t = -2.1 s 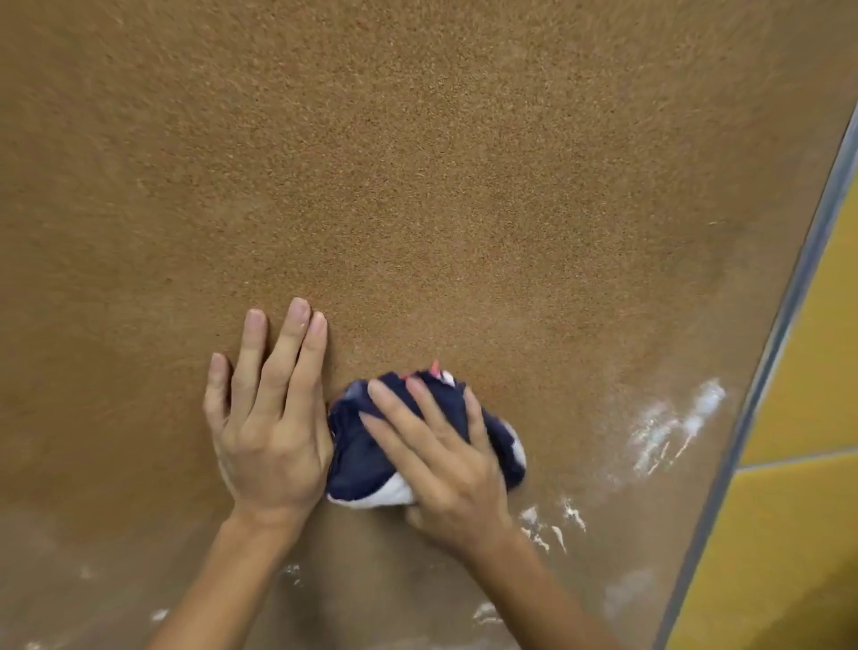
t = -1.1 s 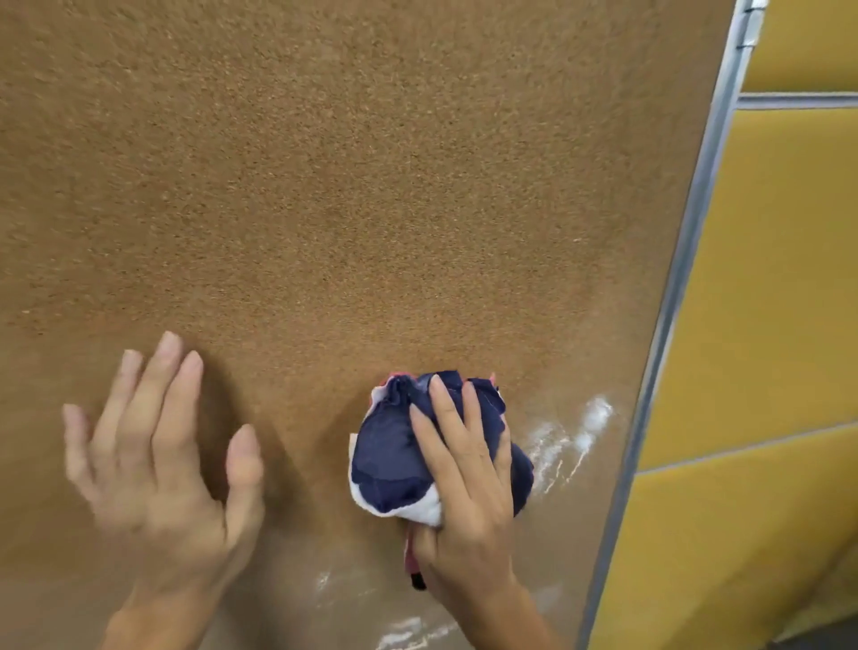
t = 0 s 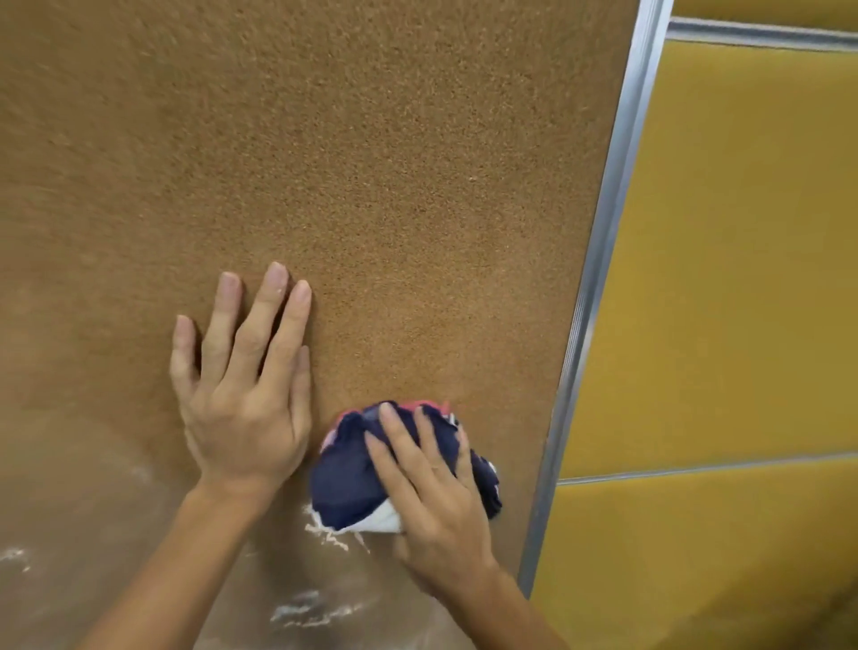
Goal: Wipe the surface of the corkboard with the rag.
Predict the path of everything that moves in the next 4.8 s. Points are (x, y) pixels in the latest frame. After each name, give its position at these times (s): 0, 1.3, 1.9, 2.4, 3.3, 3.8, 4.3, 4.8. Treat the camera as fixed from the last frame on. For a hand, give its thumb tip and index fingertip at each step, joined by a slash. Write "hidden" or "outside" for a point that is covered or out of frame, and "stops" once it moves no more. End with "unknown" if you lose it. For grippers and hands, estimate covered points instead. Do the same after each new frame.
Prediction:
navy blue cloth rag: (402, 469) (540, 502) (275, 433) outside outside outside outside outside
left hand: (285, 339)/(282, 281) (285, 341)/(281, 283) (192, 435)/(229, 452) outside outside outside outside outside
right hand: (378, 475)/(380, 417) (533, 531)/(534, 446) (260, 457)/(258, 370) outside outside outside outside outside

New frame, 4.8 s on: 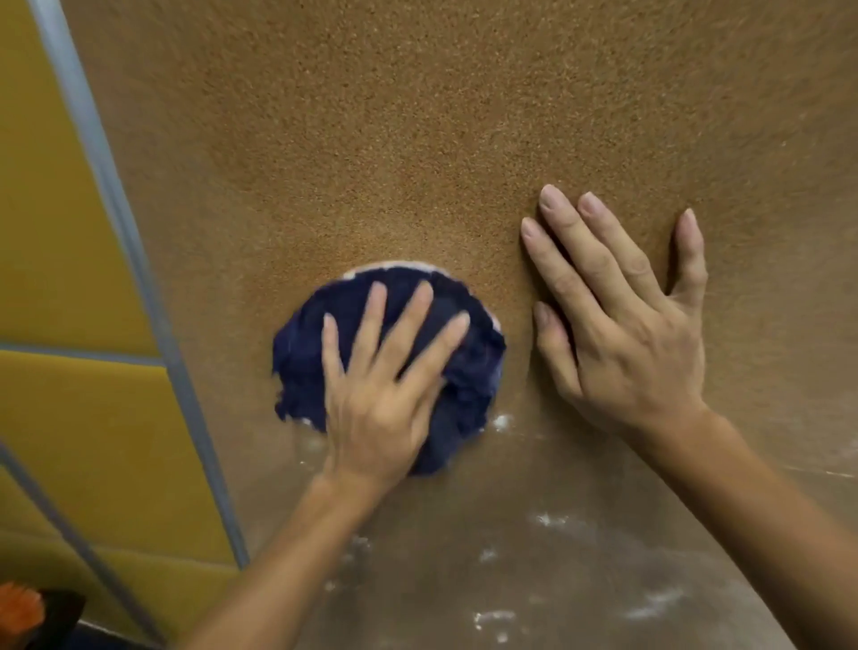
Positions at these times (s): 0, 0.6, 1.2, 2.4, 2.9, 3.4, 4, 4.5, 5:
navy blue cloth rag: (389, 365) (262, 376) (393, 419) (638, 469) (621, 473) (660, 489) outside (791, 464) (766, 459)
left hand: (437, 357)/(445, 306) (287, 352)/(257, 300) (403, 402)/(428, 367) (670, 451)/(679, 433) (647, 445)/(658, 432) (714, 483)/(711, 463) outside/(852, 445) (674, 377)/(684, 322) (646, 380)/(673, 323)
right hand: (549, 292)/(549, 211) (557, 295)/(561, 213) (701, 334)/(715, 266) (806, 401)/(826, 334) (791, 398)/(825, 330) (814, 408)/(823, 339) (819, 562)/(823, 499) (710, 482)/(764, 426) (690, 454)/(732, 398)

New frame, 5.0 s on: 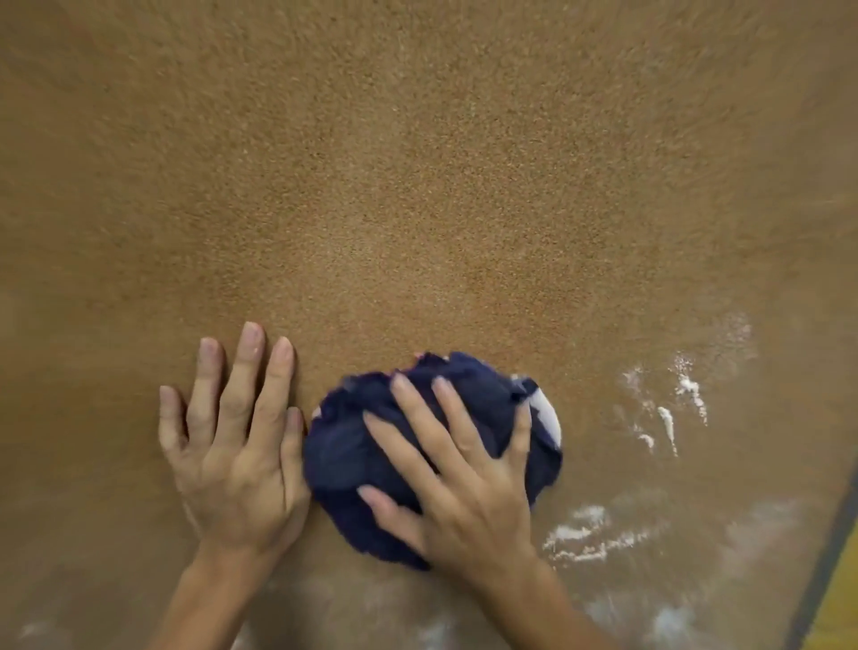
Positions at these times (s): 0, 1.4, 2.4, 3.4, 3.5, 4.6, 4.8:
navy blue cloth rag: (429, 456) (700, 375) (650, 470) outside outside (731, 595) (742, 595)
left hand: (281, 402)/(271, 338) (470, 359)/(443, 291) (463, 363)/(443, 296) (655, 644)/(619, 582) (642, 631)/(637, 609) (666, 576)/(634, 517) (579, 537)/(563, 481)
right hand: (368, 469)/(377, 401) (665, 384)/(677, 310) (605, 456)/(620, 397) (613, 608)/(639, 545) (614, 620)/(662, 572) (792, 569)/(817, 581) (759, 555)/(764, 550)

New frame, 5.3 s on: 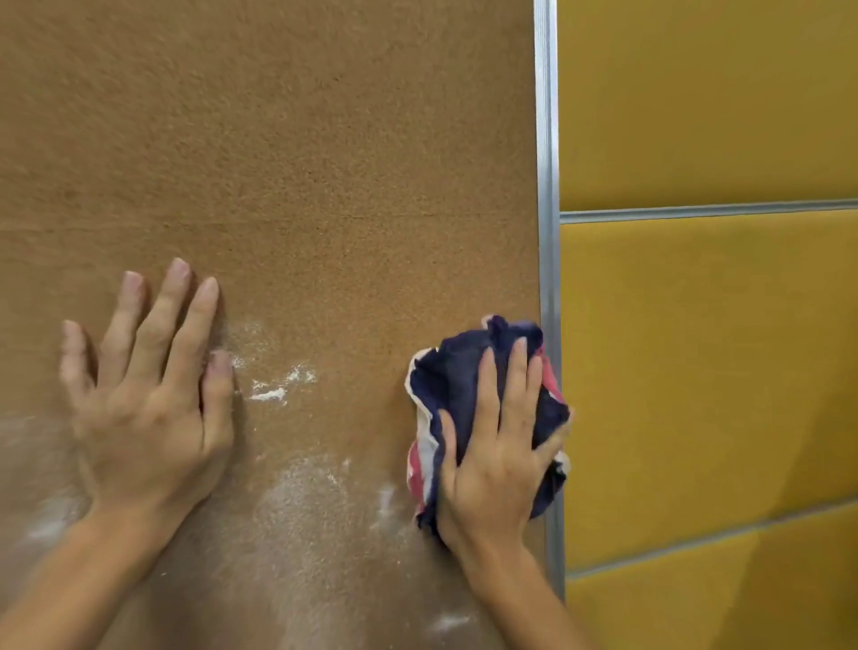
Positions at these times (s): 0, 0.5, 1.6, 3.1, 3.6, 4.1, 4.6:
navy blue cloth rag: (485, 426) (419, 471) (229, 476) (178, 376) (170, 491) (81, 478) (50, 437)
left hand: (211, 351)/(189, 278) (214, 350)/(195, 284) (23, 400)/(10, 330) (16, 409)/(3, 336) (37, 415)/(9, 340) (138, 497)/(95, 446) (124, 428)/(49, 350)
right hand: (436, 406)/(481, 353) (358, 456)/(411, 385) (199, 437)/(165, 393) (122, 341)/(108, 282) (134, 439)/(157, 380) (94, 397)/(121, 384) (252, 383)/(221, 337)

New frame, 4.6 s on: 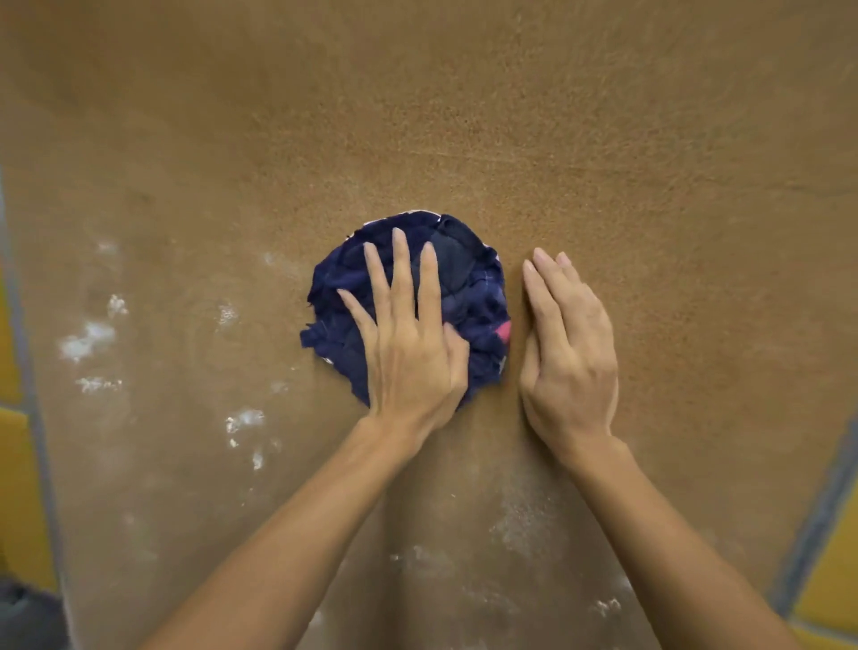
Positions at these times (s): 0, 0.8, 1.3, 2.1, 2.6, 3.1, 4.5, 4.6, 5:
navy blue cloth rag: (408, 308) (282, 308) (232, 309) (217, 292) (188, 287) (153, 280) (46, 258) (52, 311) (45, 325)
left hand: (447, 317)/(422, 247) (326, 301)/(301, 246) (274, 302)/(244, 248) (260, 289)/(254, 238) (232, 286)/(226, 235) (192, 274)/(182, 223) (79, 242)/(57, 197) (89, 301)/(63, 258) (73, 309)/(53, 273)
right hand: (551, 310)/(541, 265) (532, 316)/(543, 259) (451, 291)/(468, 230) (330, 276)/(331, 215) (326, 277)/(334, 214) (270, 248)/(267, 183) (213, 273)/(211, 215) stops

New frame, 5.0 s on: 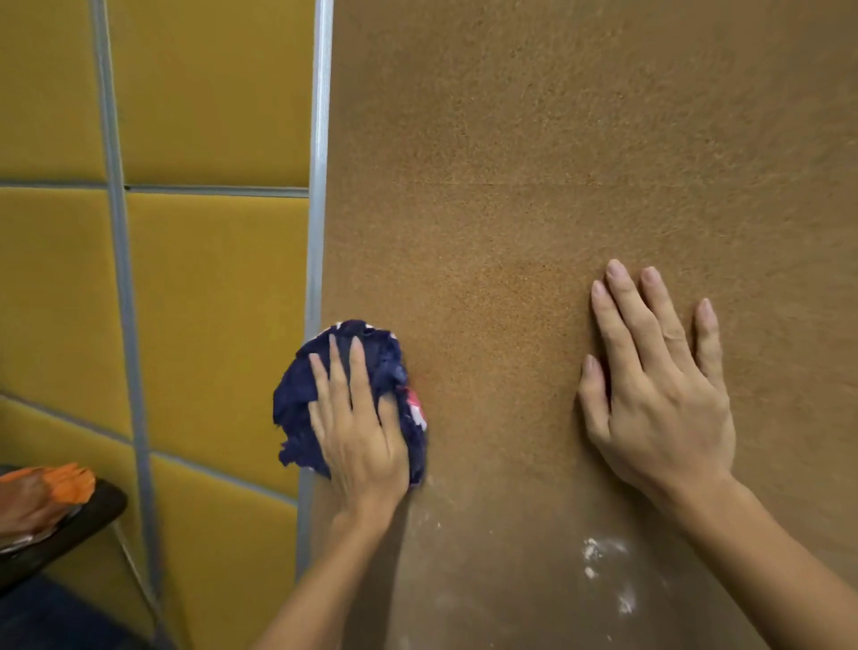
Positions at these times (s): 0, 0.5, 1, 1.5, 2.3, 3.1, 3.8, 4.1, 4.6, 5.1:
navy blue cloth rag: (351, 406) (384, 443) (388, 539) (414, 588) (439, 576) (519, 578) (552, 561) (604, 587) (658, 638) outside
left hand: (381, 387)/(353, 345) (423, 437)/(402, 385) (425, 535)/(414, 480) (456, 590)/(448, 531) (480, 579)/(474, 524) (556, 586)/(558, 524) (585, 553)/(566, 494) (646, 591)/(655, 537) (694, 629)/(682, 542) (702, 605)/(743, 577)
right hand: (601, 351)/(617, 279) (570, 368)/(594, 294) (528, 433)/(539, 370) (527, 432)/(540, 367) (537, 434)/(544, 371) (733, 581)/(751, 520) (744, 582)/(759, 525) (764, 592)/(764, 529) outside/(740, 636) outside/(714, 616)

